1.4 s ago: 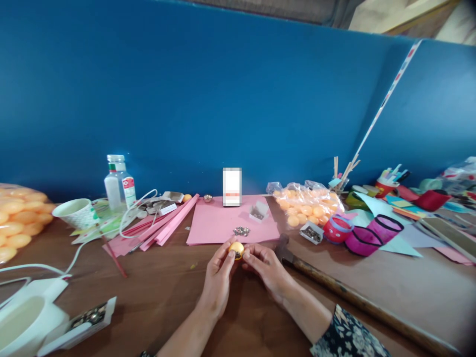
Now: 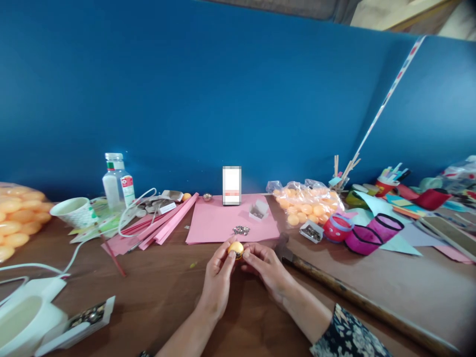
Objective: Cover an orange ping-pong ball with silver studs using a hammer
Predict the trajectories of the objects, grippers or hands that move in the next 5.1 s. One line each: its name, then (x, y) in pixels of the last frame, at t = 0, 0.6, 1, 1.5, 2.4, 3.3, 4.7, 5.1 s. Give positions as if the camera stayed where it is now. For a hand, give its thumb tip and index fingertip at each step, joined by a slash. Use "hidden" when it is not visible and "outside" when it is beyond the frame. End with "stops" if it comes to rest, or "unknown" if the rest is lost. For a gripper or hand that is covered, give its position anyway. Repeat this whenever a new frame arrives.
claw hammer with wooden handle: (350, 294) (350, 294) (350, 294) (350, 294) (349, 288) (318, 315) (317, 327) (318, 326)
left hand: (234, 253)/(233, 237) (234, 251)/(234, 236) (236, 252)/(237, 237) (235, 251)/(235, 239) (229, 249)/(232, 237) (241, 257)/(238, 242) (241, 256)/(240, 240) (242, 257)/(239, 244)
right hand: (246, 252)/(244, 257) (250, 246)/(249, 254) (248, 247)/(248, 249) (263, 220)/(262, 221) (303, 268)/(299, 254) (290, 289)/(292, 296) (290, 288)/(292, 301) (291, 291)/(293, 303)

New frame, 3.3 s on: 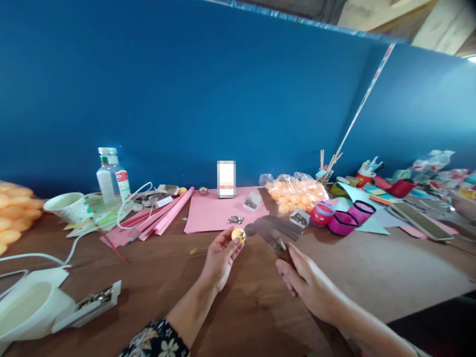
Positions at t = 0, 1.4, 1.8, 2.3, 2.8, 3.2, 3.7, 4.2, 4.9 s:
orange ping-pong ball with silver studs: (238, 236) (240, 237) (240, 236) (242, 238) (232, 232) (227, 233) stops
claw hammer with wooden handle: (301, 278) (299, 284) (299, 283) (300, 283) (330, 266) (319, 260) (322, 259) stops
left hand: (238, 240)/(234, 228) (238, 239)/(236, 226) (238, 240)/(235, 229) (238, 239)/(239, 231) (229, 234)/(229, 228) (224, 232)/(224, 230) (218, 232)/(220, 232) stops
right hand: (279, 260)/(281, 267) (279, 259)/(281, 270) (280, 261)/(282, 272) (281, 259)/(282, 272) (292, 261)/(286, 250) (292, 255)/(286, 245) (247, 223)/(243, 221) (239, 220)/(239, 222) (242, 222)/(239, 224)

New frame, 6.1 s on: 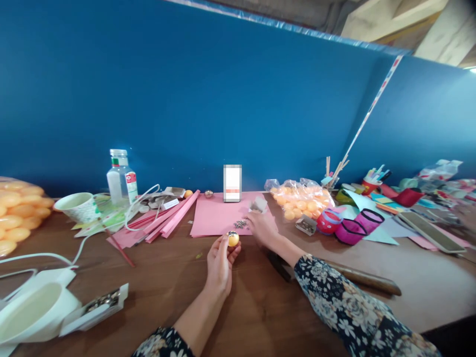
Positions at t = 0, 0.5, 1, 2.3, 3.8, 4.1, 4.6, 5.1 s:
orange ping-pong ball with silver studs: (233, 239) (233, 239) (239, 235) (244, 236) (243, 236) (244, 237) stops
left hand: (228, 237)/(229, 236) (228, 237)/(229, 236) (234, 239)/(231, 228) (240, 241)/(236, 227) (242, 241)/(238, 228) (243, 241)/(238, 229) (241, 240)/(238, 228) (245, 242)/(239, 228)
right hand: (249, 219)/(243, 219) (248, 220)/(243, 221) (254, 237)/(251, 237) (253, 240)/(253, 242) (252, 242)/(251, 245) (252, 241)/(252, 245) (254, 239)/(254, 238) (250, 241)/(248, 237)

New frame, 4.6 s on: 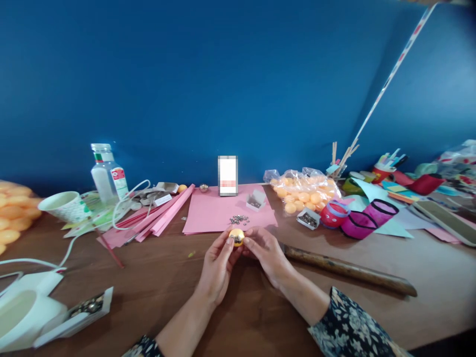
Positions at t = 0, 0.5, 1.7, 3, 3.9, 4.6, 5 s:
orange ping-pong ball with silver studs: (237, 237) (235, 240) (225, 236) (223, 239) (232, 240) (239, 237) (238, 237)
small silver stud: hidden hidden hidden hidden (244, 230) (248, 237) (244, 241)
left hand: (232, 240)/(231, 226) (237, 242)/(232, 226) (223, 236)/(222, 226) (220, 236)/(221, 228) (230, 241)/(230, 227) (232, 240)/(232, 227) (234, 242)/(232, 226)
right hand: (246, 238)/(248, 237) (242, 241)/(240, 235) (252, 231)/(252, 226) (248, 223)/(244, 223) (248, 232)/(245, 231) (251, 238)/(248, 238) (249, 241)/(247, 240)

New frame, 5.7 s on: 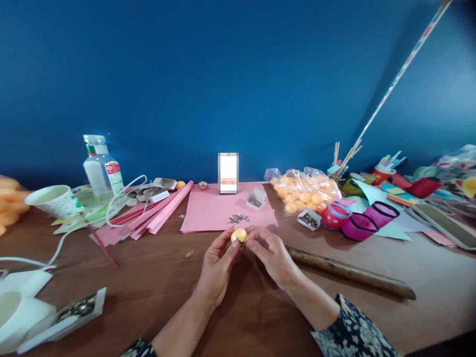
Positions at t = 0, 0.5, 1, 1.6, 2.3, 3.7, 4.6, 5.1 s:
right hand: (249, 240)/(248, 245) (248, 242)/(248, 246) (247, 241)/(247, 246) (247, 243)/(247, 248) (248, 243)/(250, 245) (249, 238)/(245, 232) (255, 223)/(253, 220) (250, 220)/(248, 222)

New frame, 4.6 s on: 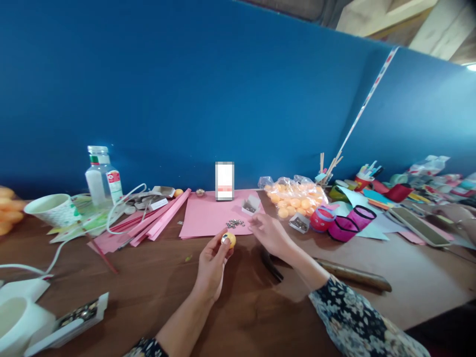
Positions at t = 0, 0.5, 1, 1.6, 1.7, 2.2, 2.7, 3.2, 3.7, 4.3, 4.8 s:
orange ping-pong ball with silver studs: (228, 240) (229, 242) (232, 241) (235, 241) stops
left hand: (228, 240)/(225, 229) (228, 243)/(225, 232) (233, 244)/(230, 230) (238, 246)/(231, 231) (239, 247)/(230, 231) (241, 248)/(232, 229) (239, 247)/(231, 229) (239, 248)/(233, 231) (239, 247)/(234, 231) (240, 249)/(236, 233) (241, 251)/(236, 235)
right hand: (250, 226)/(248, 224) (245, 225)/(244, 227) (246, 234)/(244, 236) (246, 241)/(243, 242) (246, 241)/(243, 241) (245, 243)/(244, 245) (243, 244)/(243, 247) (243, 244)/(244, 249) stops

